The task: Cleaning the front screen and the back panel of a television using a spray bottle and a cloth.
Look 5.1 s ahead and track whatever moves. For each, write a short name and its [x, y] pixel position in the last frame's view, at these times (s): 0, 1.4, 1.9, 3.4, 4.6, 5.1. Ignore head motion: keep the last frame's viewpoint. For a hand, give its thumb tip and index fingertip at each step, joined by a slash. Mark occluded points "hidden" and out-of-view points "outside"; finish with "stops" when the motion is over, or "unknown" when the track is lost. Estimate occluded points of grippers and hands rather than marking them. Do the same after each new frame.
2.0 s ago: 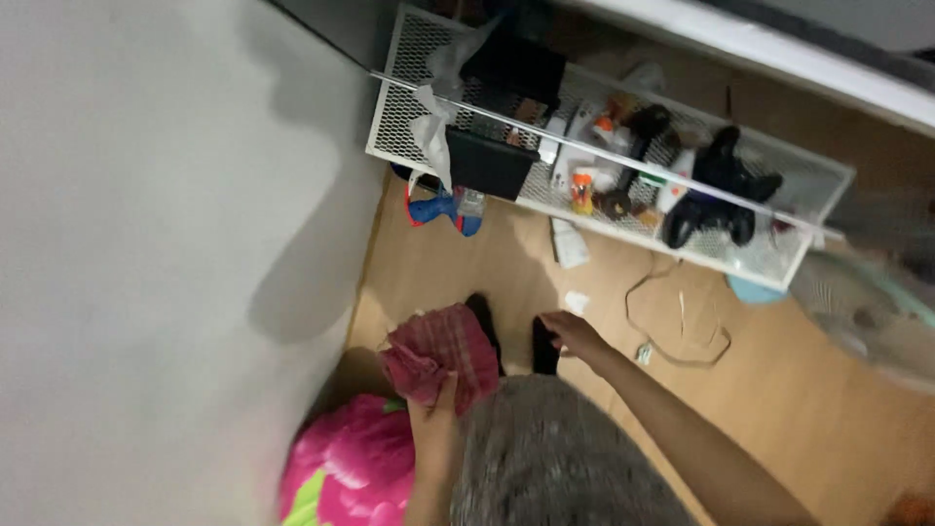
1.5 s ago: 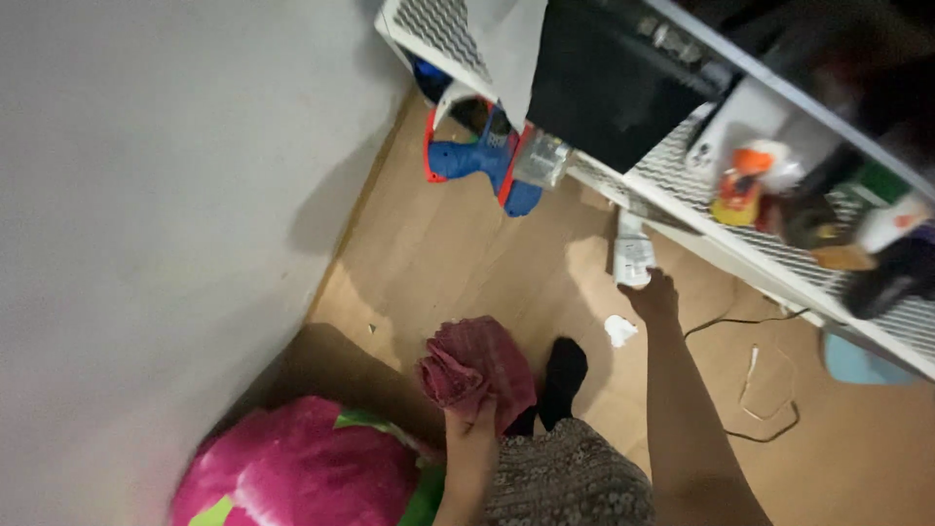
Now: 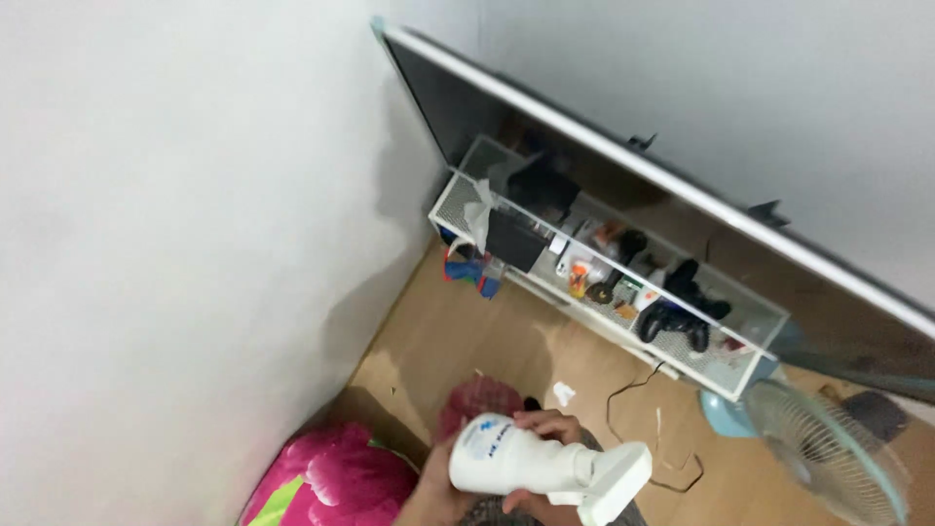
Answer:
red plaid cloth: [478, 403] [435, 183] [402, 129] [424, 93] [385, 114] [347, 82]
white spray bottle: [538, 465] outside outside [698, 133] [817, 121] outside
left hand: [475, 437]/[492, 433] [422, 185]/[430, 179] [404, 121]/[393, 124] [499, 100]/[458, 95] [452, 132]/[424, 148] [407, 116]/[428, 153]
right hand: [502, 508]/[534, 435] outside outside/[927, 130] [637, 140]/[638, 139] [776, 104]/[791, 105] [890, 162]/[883, 151]

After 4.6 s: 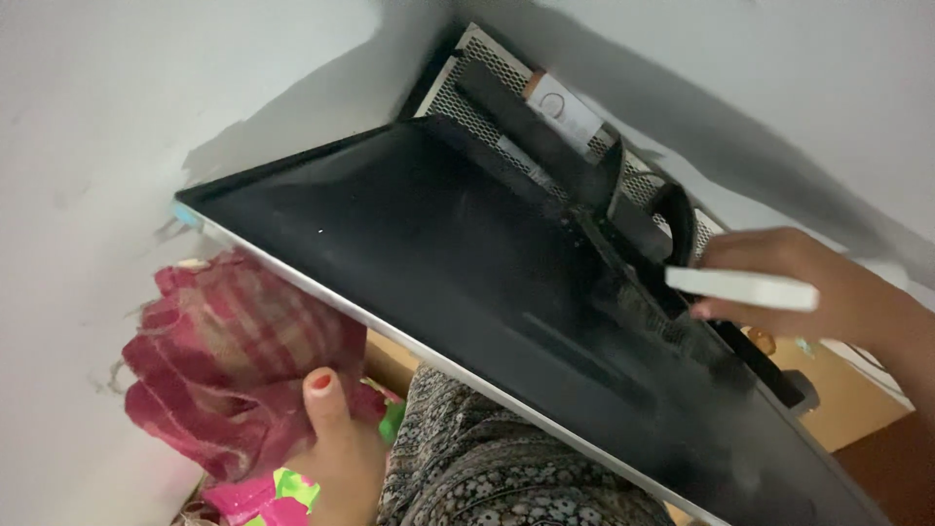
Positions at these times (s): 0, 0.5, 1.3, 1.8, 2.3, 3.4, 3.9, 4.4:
red plaid cloth: [241, 358] [165, 422] [298, 365] [620, 459] outside outside outside [278, 518]
white spray bottle: [752, 289] [863, 409] outside outside outside outside [832, 442] [765, 355]
left hand: [318, 384]/[300, 359] [238, 463]/[290, 415] [358, 437]/[352, 426] outside/[625, 476] outside outside/[309, 512] outside outside/[252, 507]
right hand: [695, 318]/[713, 314] [770, 431]/[774, 405] outside outside unknown

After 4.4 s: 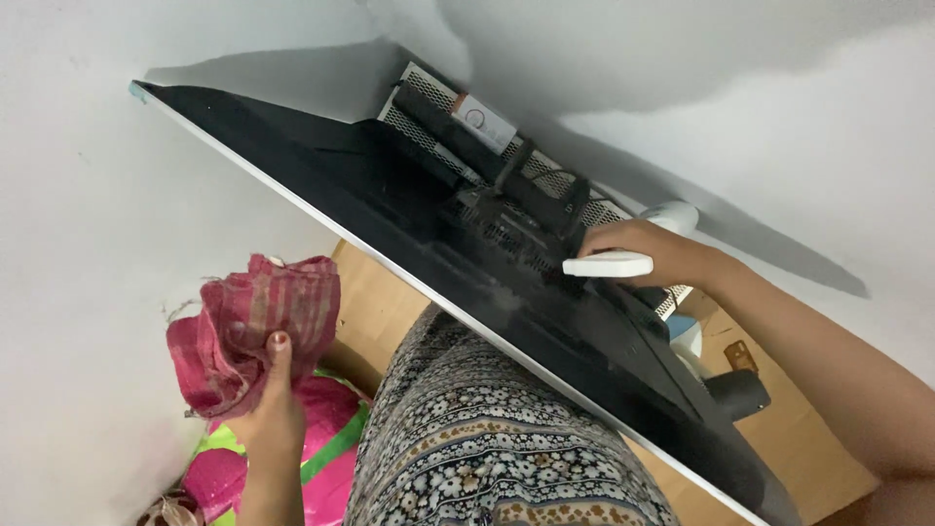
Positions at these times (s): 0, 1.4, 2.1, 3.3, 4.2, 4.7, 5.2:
red plaid cloth: [253, 332] [258, 375] [256, 394] [351, 225] [368, 227] [374, 226] [376, 232]
white spray bottle: [633, 245] [596, 224] [571, 211] [581, 223] [581, 226] [602, 238] [639, 247]
left hand: [281, 343]/[237, 326] [290, 380]/[252, 367] [288, 394]/[249, 381] [383, 233]/[344, 214] [396, 259]/[370, 216] [399, 244]/[379, 212] [404, 248]/[381, 207]
right hand: [614, 284]/[583, 268] [576, 255]/[555, 241] [564, 239]/[547, 236] [568, 246]/[553, 243] [558, 249]/[545, 243] [584, 263]/[576, 255] [621, 261]/[602, 242]

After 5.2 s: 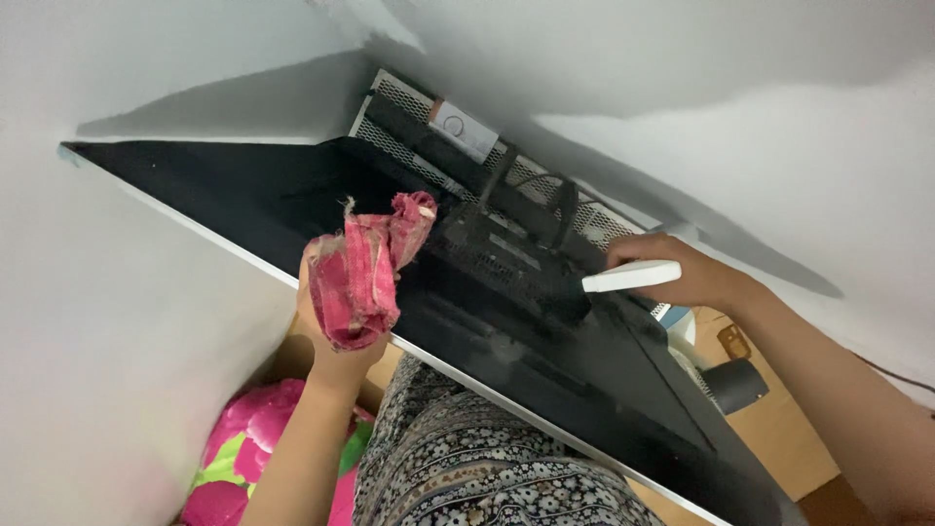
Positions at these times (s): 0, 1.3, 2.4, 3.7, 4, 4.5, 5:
red plaid cloth: [362, 273] [362, 271] [302, 229] [300, 232] [322, 235] [341, 246] [345, 260]
white spray bottle: [640, 270] [686, 287] [715, 324] [678, 310] [682, 319] [671, 312] [632, 272]
left hand: [394, 288]/[367, 248] [399, 291]/[343, 243] [346, 273]/[361, 233] [354, 246]/[352, 211] [356, 251]/[340, 217] [358, 269]/[322, 227] [380, 284]/[327, 251]
right hand: [621, 285]/[602, 265] [660, 301]/[645, 283] [691, 344]/[671, 326] [648, 319]/[636, 309] [652, 329]/[636, 317] [636, 330]/[620, 313] [598, 292]/[583, 274]

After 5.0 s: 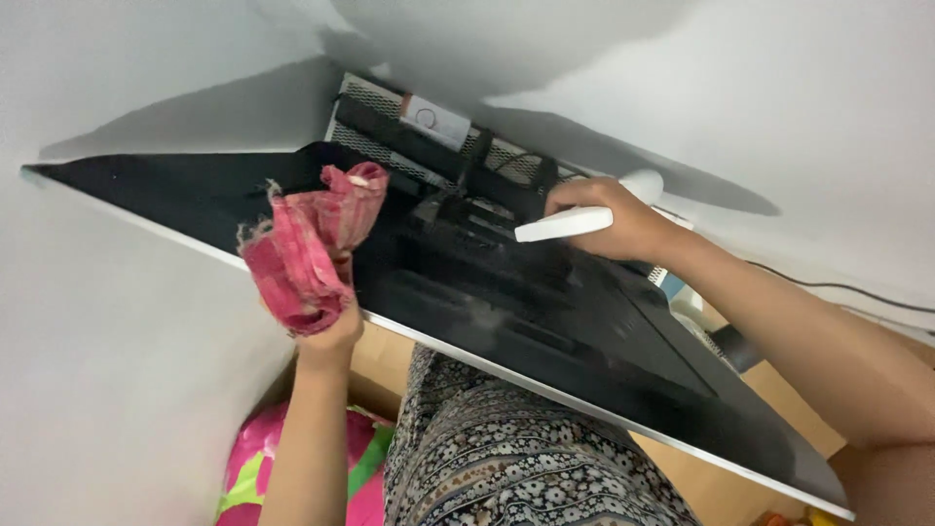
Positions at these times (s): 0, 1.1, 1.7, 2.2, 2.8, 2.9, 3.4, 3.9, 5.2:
red plaid cloth: [310, 248] [271, 276] [273, 273] [271, 275] [290, 279] [288, 276] [302, 264] [313, 261] [290, 253]
white spray bottle: [592, 209] [559, 201] [631, 236] [687, 265] [703, 288] [711, 292] [799, 338] [844, 396] [855, 431]
left hand: [351, 268]/[288, 241] [295, 265]/[261, 234] [290, 269]/[272, 232] [319, 293]/[302, 254] [358, 307]/[343, 269] [362, 307]/[349, 270] [386, 309]/[379, 274] [391, 315]/[388, 283] [368, 314]/[369, 288]
right hand: [562, 236]/[544, 221] [544, 227]/[527, 217] [616, 283]/[589, 265] [662, 291]/[644, 274] [668, 315]/[663, 304] [678, 323]/[664, 304] [759, 370]/[739, 343] [806, 425]/[775, 388] [799, 489]/[790, 447]

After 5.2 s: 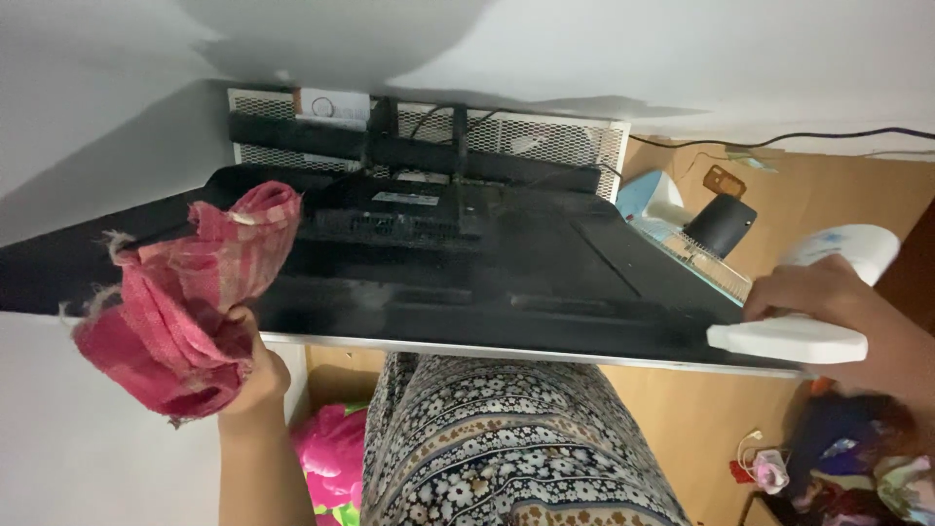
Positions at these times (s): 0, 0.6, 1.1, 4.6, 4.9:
red plaid cloth: [184, 304] [187, 352] [198, 365] [306, 448] [291, 347]
white spray bottle: [814, 298] [501, 239] [378, 221] [344, 198] [344, 198]
left hand: [297, 335]/[286, 310] [284, 356]/[270, 334] [283, 364]/[268, 344] [337, 446]/[312, 471] [286, 394]/[295, 371]
right hand: [772, 371]/[755, 333] [548, 291]/[529, 273] [475, 270]/[453, 253] [394, 224]/[404, 172] [381, 279]/[380, 270]

